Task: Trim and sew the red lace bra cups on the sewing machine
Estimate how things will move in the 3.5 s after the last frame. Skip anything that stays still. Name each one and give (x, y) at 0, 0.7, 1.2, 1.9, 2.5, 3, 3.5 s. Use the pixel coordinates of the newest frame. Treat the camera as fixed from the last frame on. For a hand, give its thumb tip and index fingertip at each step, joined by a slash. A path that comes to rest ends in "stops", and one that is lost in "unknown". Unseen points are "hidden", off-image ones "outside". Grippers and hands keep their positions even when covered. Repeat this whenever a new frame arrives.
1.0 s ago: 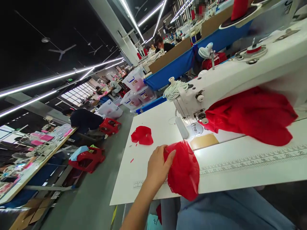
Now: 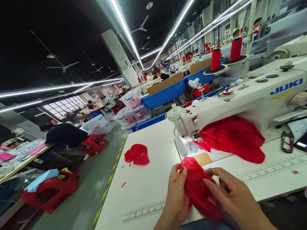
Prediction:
red lace bra cup: (201, 188) (209, 194) (194, 178) (191, 177) stops
small seam ripper: (224, 185) (211, 175) (209, 166) hidden hidden hidden hidden
left hand: (188, 165)/(186, 166) (193, 171)/(195, 174) (195, 164)/(191, 162) (193, 160)/(189, 167) (193, 160)/(191, 166) (192, 160)/(189, 167) (192, 161)/(191, 165)
right hand: (208, 177)/(206, 175) (201, 175)/(201, 181) (202, 166)/(199, 163) (208, 176)/(192, 161) (204, 172)/(191, 163) (201, 164)/(194, 160) (202, 170)/(191, 160)

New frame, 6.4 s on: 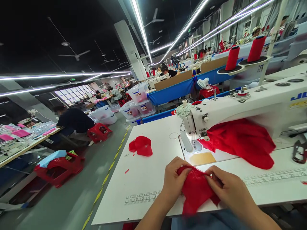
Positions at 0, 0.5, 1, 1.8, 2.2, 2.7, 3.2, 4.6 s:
red lace bra cup: (197, 188) (200, 190) (202, 190) (202, 189) (201, 187) (200, 186) (202, 180) (203, 174)
small seam ripper: (214, 179) (216, 176) (218, 173) hidden hidden hidden hidden hidden
left hand: (189, 169)/(194, 170) (194, 170)/(194, 171) (201, 173)/(196, 169) (199, 169)/(199, 171) (197, 168)/(195, 171) (195, 165)/(192, 169) (190, 174)/(188, 165) (200, 160)/(197, 165)
right hand: (207, 174)/(207, 179) (206, 168)/(207, 172) (206, 166)/(206, 170) (203, 166)/(203, 169) (206, 162)/(208, 168) (206, 164)/(206, 168) (208, 167)/(206, 175) (208, 161)/(211, 171)

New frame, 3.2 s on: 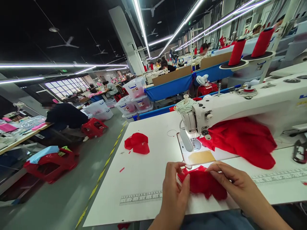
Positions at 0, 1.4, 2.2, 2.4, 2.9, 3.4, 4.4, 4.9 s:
red lace bra cup: (202, 181) (204, 177) (196, 184) (191, 180) (198, 183) (203, 187) (197, 185) (185, 178)
left hand: (190, 175)/(187, 165) (201, 160)/(197, 165) (190, 156)/(189, 168) (198, 169)/(195, 167) (193, 167)/(196, 165) (193, 168)/(197, 167) (184, 167)/(187, 165) (166, 164)/(169, 159)
right hand: (210, 168)/(207, 176) (209, 161)/(211, 172) (231, 195)/(220, 188) (208, 189)/(200, 177) (219, 173)/(214, 166) (213, 170)/(211, 165) (226, 162)/(229, 176) unknown

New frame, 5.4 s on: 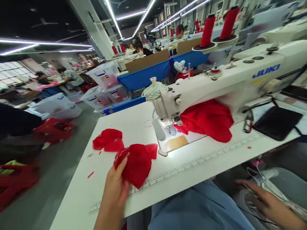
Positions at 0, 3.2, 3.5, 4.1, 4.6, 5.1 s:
red lace bra cup: (137, 163) (141, 161) (141, 161) (143, 164) (145, 164) (165, 204)
pile of red fabric pieces: (207, 119) (207, 119) (207, 119) (212, 115) (207, 115) (206, 116)

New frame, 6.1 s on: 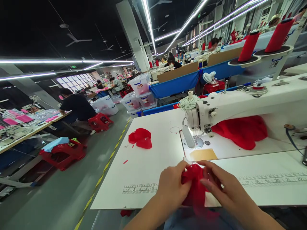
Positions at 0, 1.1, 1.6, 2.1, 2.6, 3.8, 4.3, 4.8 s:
red lace bra cup: (196, 188) (211, 204) (209, 198) (211, 181) (210, 178) (209, 185) (209, 188) (211, 189)
left hand: (192, 178)/(193, 179) (212, 191)/(206, 192) (205, 176)/(200, 186) (206, 159)/(207, 161) (212, 160)/(212, 158) (210, 166)/(211, 166) (205, 163)/(199, 177) (209, 167)/(212, 171)
right hand: (202, 177)/(197, 165) (208, 170)/(203, 171) (211, 173)/(210, 177) (219, 164)/(218, 164) (220, 162)/(218, 163) (222, 164)/(214, 162) (215, 159)/(218, 170) (216, 161)/(212, 159)

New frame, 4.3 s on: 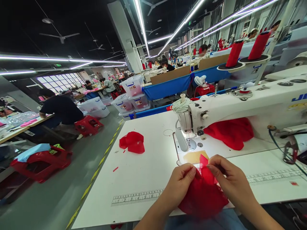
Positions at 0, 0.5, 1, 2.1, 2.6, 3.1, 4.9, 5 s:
red lace bra cup: (203, 192) (206, 193) (206, 190) (203, 190) (197, 190) (203, 192) (221, 228) (223, 218)
left hand: (199, 167)/(193, 182) (203, 171)/(206, 175) (200, 171)/(203, 176) (195, 169)/(198, 176) (191, 172)/(197, 179) (201, 180)/(205, 192) outside/(221, 225) (219, 213)/(214, 218)
right hand: (208, 163)/(211, 174) (210, 164)/(206, 162) (218, 160)/(219, 169) (212, 162)/(215, 178) unknown

